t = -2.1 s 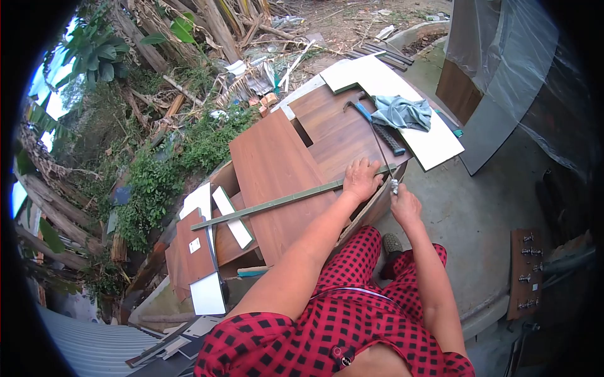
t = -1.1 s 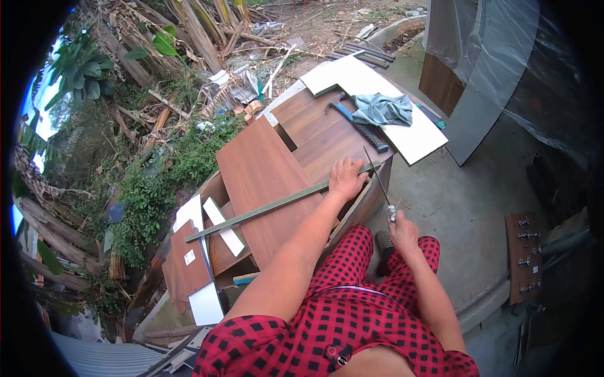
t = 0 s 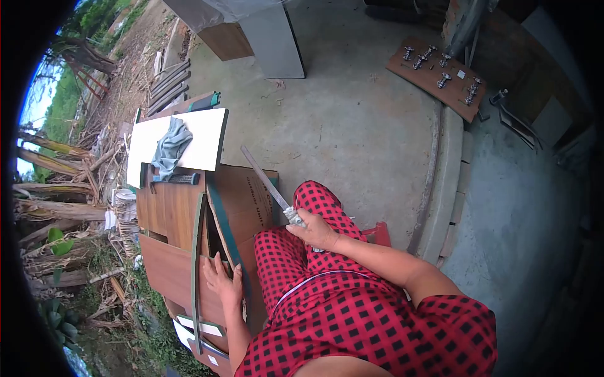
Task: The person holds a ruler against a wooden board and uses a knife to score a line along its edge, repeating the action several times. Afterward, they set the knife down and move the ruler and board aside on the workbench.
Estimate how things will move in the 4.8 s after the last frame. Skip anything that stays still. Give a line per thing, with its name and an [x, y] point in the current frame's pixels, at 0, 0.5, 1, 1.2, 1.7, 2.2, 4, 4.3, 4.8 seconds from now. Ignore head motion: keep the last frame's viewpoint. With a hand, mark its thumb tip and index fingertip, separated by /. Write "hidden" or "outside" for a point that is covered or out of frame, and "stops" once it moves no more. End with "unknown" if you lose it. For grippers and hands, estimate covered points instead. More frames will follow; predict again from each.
long knife blade with cloth-wrapped handle: [282, 202] [276, 200] [269, 202] [268, 205] [266, 211] [245, 216] [267, 220] [264, 228] [263, 226]
left hand: [238, 269]/[216, 255] [235, 263]/[223, 252] [235, 262]/[222, 253] [235, 262]/[222, 253] [211, 291]/[204, 282] unknown
right hand: [290, 228]/[295, 223] [285, 226]/[293, 222] [279, 226]/[283, 224] [278, 228]/[281, 227] [272, 224]/[277, 224] [266, 235]/[270, 232] [269, 227]/[273, 223] [264, 235]/[270, 233] [267, 234]/[271, 232]

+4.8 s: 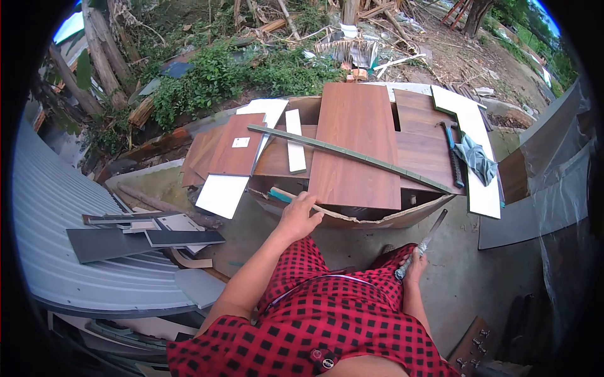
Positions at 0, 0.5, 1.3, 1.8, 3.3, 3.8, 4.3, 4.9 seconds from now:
long gray-green straight bar (ruler): [351, 155] [349, 154] [343, 166] [329, 169] [326, 170] [326, 170] [321, 172] [321, 172]
left hand: [320, 216]/[317, 202] [369, 173]/[377, 155] [356, 174]/[367, 166] [345, 180]/[347, 171] [344, 182]/[343, 170] [344, 175]/[340, 169] [319, 186]/[320, 186] [309, 214]/[311, 199]
right hand: [417, 248]/[415, 250] [416, 248]/[414, 250] [414, 247]/[413, 248] [415, 248]/[413, 251] [418, 250]/[416, 252] [418, 250]/[416, 253] [415, 252]/[414, 254] [412, 259]/[411, 261]

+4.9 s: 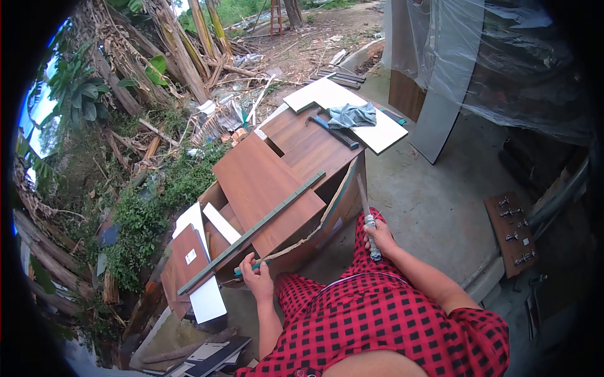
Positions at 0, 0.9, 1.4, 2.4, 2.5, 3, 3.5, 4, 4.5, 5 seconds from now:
long knife blade with cloth-wrapped handle: [368, 216] [379, 221] [356, 201] [346, 195] [352, 200] [332, 185] [330, 182] [349, 202] [351, 205] [330, 185]
left hand: [263, 264]/[253, 254] [300, 197]/[294, 184] [310, 187]/[306, 181] [315, 183]/[309, 178] stops
right hand: [365, 227]/[367, 228] [377, 233]/[378, 234] [361, 213]/[367, 213] [354, 209]/[360, 207] [360, 212]/[366, 210] [341, 198]/[345, 197] [336, 194]/[343, 192] [358, 216]/[365, 213] [358, 220]/[365, 218] [337, 198]/[344, 196]

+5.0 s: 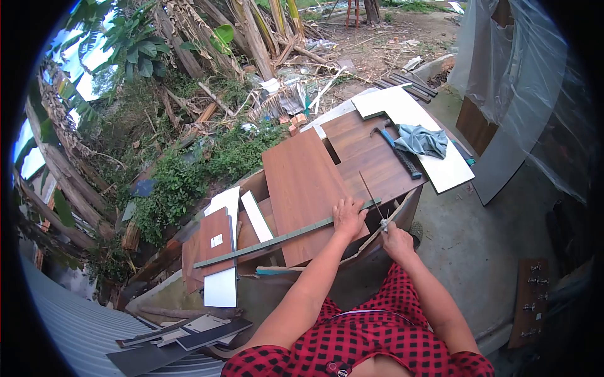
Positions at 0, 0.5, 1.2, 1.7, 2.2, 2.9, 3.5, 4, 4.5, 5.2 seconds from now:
long knife blade with cloth-wrapped handle: [380, 215] [394, 247] [389, 222] [394, 236] [382, 218] [385, 227] [381, 218] [377, 211] [389, 234] [386, 232]
right hand: [383, 232]/[391, 231] [397, 266]/[405, 263] [391, 239]/[399, 239] [397, 253]/[405, 253] [386, 237]/[394, 237] [389, 246]/[397, 245] [384, 236]/[392, 234] [382, 227]/[390, 227] [392, 254]/[400, 252] [390, 251]/[398, 249]

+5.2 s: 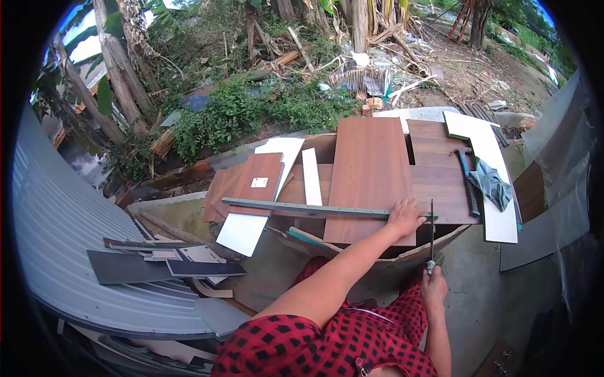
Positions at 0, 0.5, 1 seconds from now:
right hand: [426, 271]/[433, 273] [424, 276]/[430, 279] [427, 258]/[434, 260]

